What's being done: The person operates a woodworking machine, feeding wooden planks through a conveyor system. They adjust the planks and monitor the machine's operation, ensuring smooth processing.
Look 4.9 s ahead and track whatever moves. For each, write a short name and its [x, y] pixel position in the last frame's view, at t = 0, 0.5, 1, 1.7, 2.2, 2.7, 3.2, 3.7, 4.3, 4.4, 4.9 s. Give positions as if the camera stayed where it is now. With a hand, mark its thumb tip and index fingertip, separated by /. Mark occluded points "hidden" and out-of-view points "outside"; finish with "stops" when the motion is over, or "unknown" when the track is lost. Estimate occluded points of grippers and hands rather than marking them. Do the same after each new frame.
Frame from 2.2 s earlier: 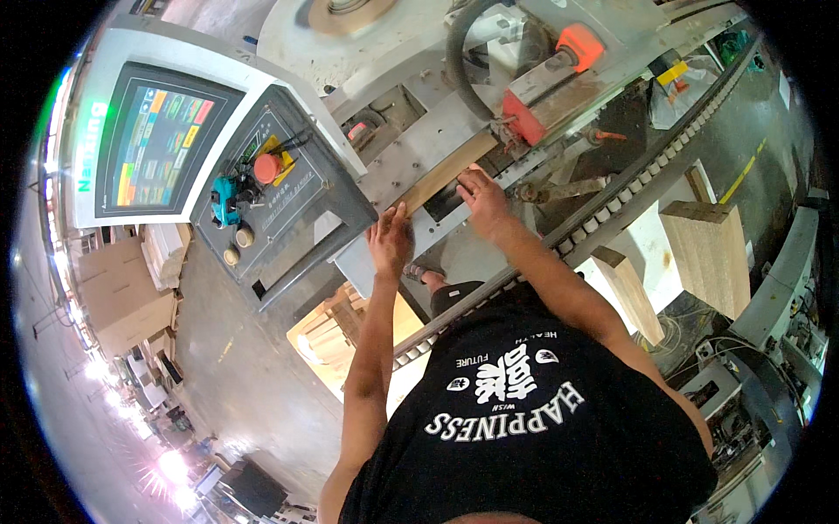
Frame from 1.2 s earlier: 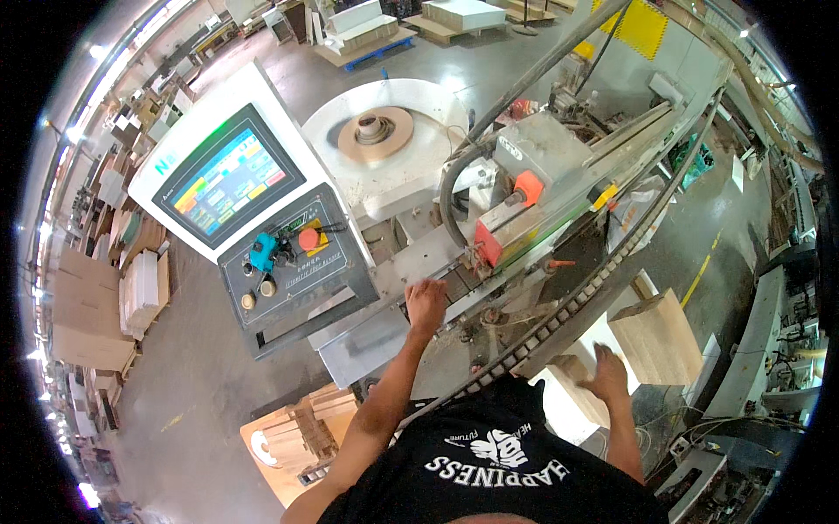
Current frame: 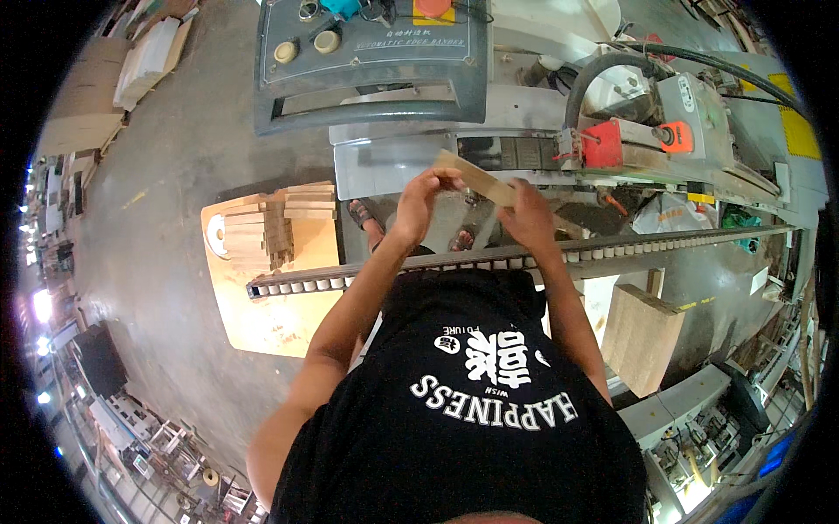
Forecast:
narrow wooden plank: [476, 178] [466, 149] [459, 141] [484, 140] [528, 138] hidden hidden hidden hidden hidden hidden
narrow wooden plank: hidden [568, 289] [568, 289] [568, 289] [568, 289] [570, 310] [544, 225] [456, 163] [465, 140] [464, 142] [483, 140]
left hand: [439, 180]/[452, 176] [427, 163]/[428, 147] [404, 155]/[413, 142] [438, 155]/[456, 139] [511, 149]/[524, 137] [497, 182]/[499, 175] [526, 232]/[538, 194] [422, 177]/[413, 153] [426, 155]/[425, 138] [414, 160]/[423, 144] [424, 159]/[437, 144]
right hand: [505, 207]/[512, 182] [472, 168]/[488, 148] [486, 151]/[489, 146] [529, 158]/[525, 148] [575, 238]/[585, 220] [553, 340]/[579, 321] [559, 244]/[567, 215] [485, 187]/[498, 162] [498, 148]/[486, 139] [496, 153]/[482, 142] [501, 156]/[496, 140]

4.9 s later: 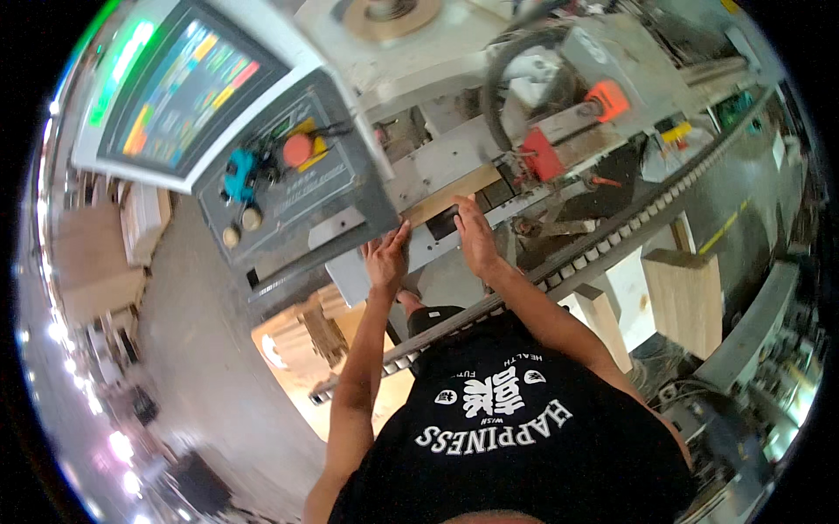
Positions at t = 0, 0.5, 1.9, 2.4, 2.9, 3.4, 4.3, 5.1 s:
narrow wooden plank: [448, 196] [478, 179] hidden hidden hidden hidden hidden hidden
narrow wooden plank: [589, 292] [589, 292] [591, 317] [556, 260] [442, 206] [469, 195] [485, 183] hidden
narrow wooden plank: hidden hidden hidden hidden [586, 296] [586, 296] [586, 296] [606, 311]
left hand: [405, 240]/[409, 222] [449, 217]/[456, 196] [411, 208]/[407, 210] [422, 242]/[416, 248] [399, 253]/[395, 241] [390, 248]/[393, 236] [449, 210]/[450, 184] [461, 257]/[460, 243]
right hand: [466, 208]/[460, 192] [472, 212]/[469, 188] [598, 350]/[606, 344] [573, 303]/[582, 273] [448, 217]/[440, 196] [460, 203]/[461, 192] [482, 221]/[503, 204] [603, 339]/[621, 321]

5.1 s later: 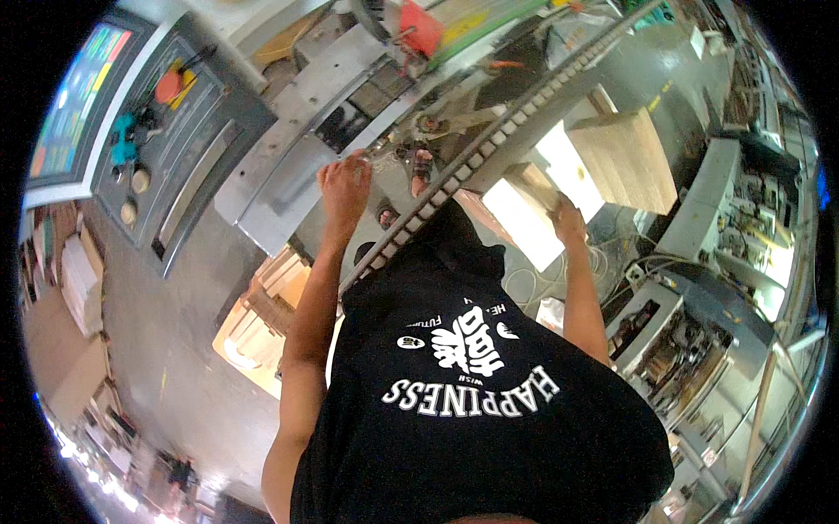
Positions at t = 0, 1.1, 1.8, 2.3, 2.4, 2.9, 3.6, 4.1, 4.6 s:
narrow wooden plank: [541, 186] [323, 129] [346, 113] [372, 86] [381, 80] hidden hidden hidden hidden
narrow wooden plank: hidden [517, 164] [517, 164] [517, 164] [517, 164] [517, 164] [482, 167] [339, 128] [325, 128]
left hand: [368, 165]/[362, 151] [308, 165]/[291, 150] [311, 168]/[308, 148] [347, 123]/[351, 98] [358, 112]/[361, 90] [352, 144]/[350, 132] [444, 196]/[444, 168] [320, 170]/[306, 156] [295, 187]/[291, 172]
right hand: [548, 213]/[561, 190] [325, 143]/[331, 126] [343, 120]/[343, 108] [384, 96]/[381, 90] [393, 112]/[391, 101] [545, 192]/[563, 173] [504, 180]/[500, 159] [361, 152]/[368, 127] [323, 142]/[336, 117]

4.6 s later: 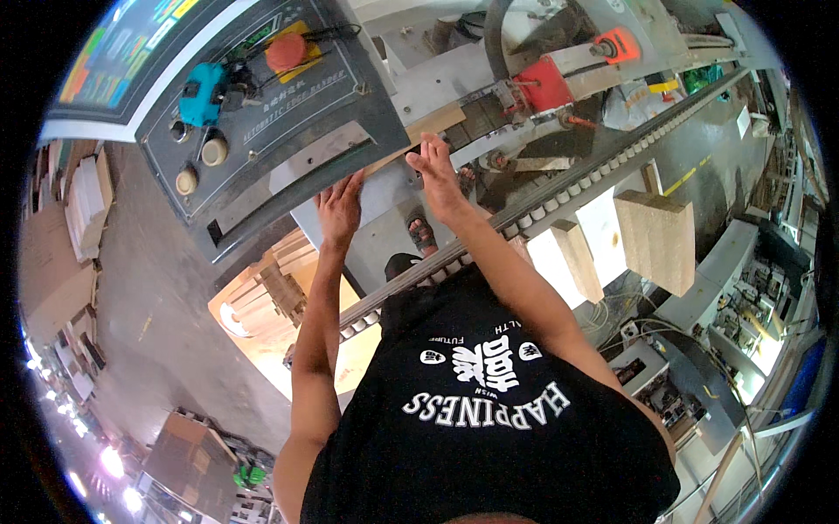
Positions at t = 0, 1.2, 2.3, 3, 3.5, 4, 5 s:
narrow wooden plank: [409, 139] [476, 101] hidden hidden hidden hidden hidden
narrow wooden plank: [564, 225] hidden [468, 183] [411, 138] [419, 130] [450, 115] hidden
narrow wooden plank: hidden hidden [564, 225] [564, 225] [564, 225] [564, 225] [584, 242]
left hand: [359, 187]/[359, 170] [468, 113]/[467, 99] [441, 205]/[439, 180] [365, 180]/[359, 165] [359, 188]/[361, 171] [408, 152]/[413, 127] [464, 192]/[469, 172]
right hand: [412, 157]/[423, 132] [574, 213]/[584, 208] [487, 199]/[491, 166] [410, 158]/[410, 134] [427, 152]/[423, 131] [470, 128]/[473, 122] [580, 266]/[596, 247]

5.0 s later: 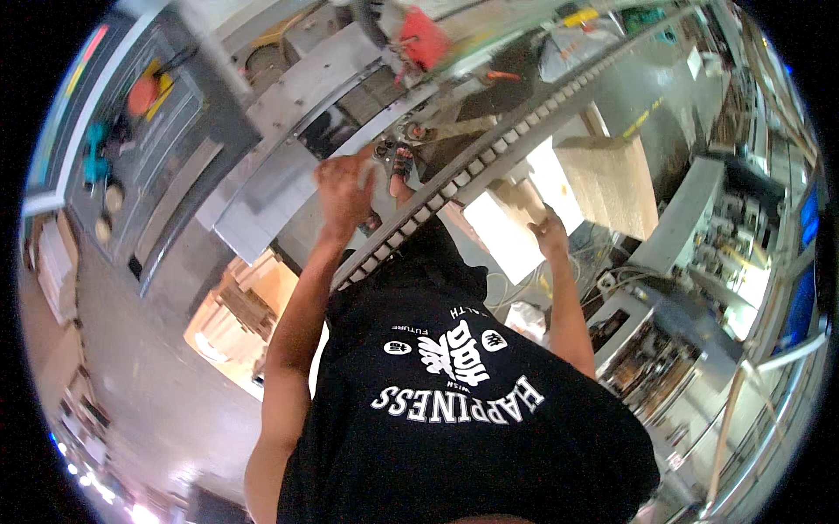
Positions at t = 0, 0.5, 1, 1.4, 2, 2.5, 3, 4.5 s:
narrow wooden plank: [530, 202] [378, 150] [316, 130] [324, 125] [355, 95] [377, 76] hidden hidden
narrow wooden plank: hidden hidden [495, 185] [495, 185] [495, 185] [511, 196] [522, 205] [311, 130]
left hand: [376, 172]/[376, 150] [354, 185]/[341, 157] [284, 174]/[272, 158] [278, 191]/[279, 176] [318, 141]/[320, 116] [369, 91]/[363, 75] [350, 159]/[347, 149] [271, 193]/[263, 179]
right hand: [529, 227]/[543, 205] [404, 157]/[401, 123] [310, 148]/[322, 127] [308, 153]/[318, 128] [367, 102]/[372, 88] [478, 176]/[489, 167] [523, 227]/[537, 211] [323, 141]/[318, 126]

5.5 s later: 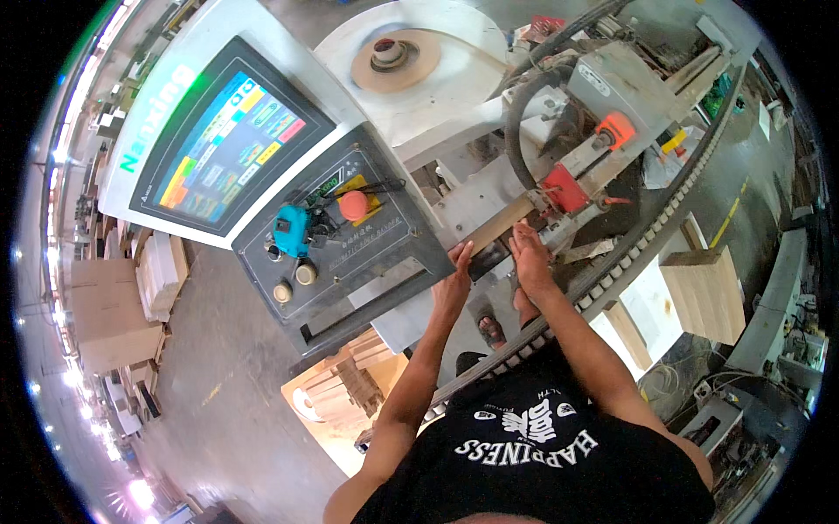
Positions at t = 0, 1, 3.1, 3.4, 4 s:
narrow wooden plank: [612, 308] [628, 314] [492, 229] [501, 220] hidden
left hand: [461, 264]/[469, 243] [483, 303]/[472, 284] [451, 273]/[453, 261] [473, 252]/[475, 242] [500, 246]/[496, 235]
right hand: [517, 237]/[514, 225] [621, 332]/[628, 319] [502, 246]/[500, 234] [518, 234]/[517, 221] [618, 320]/[635, 295]

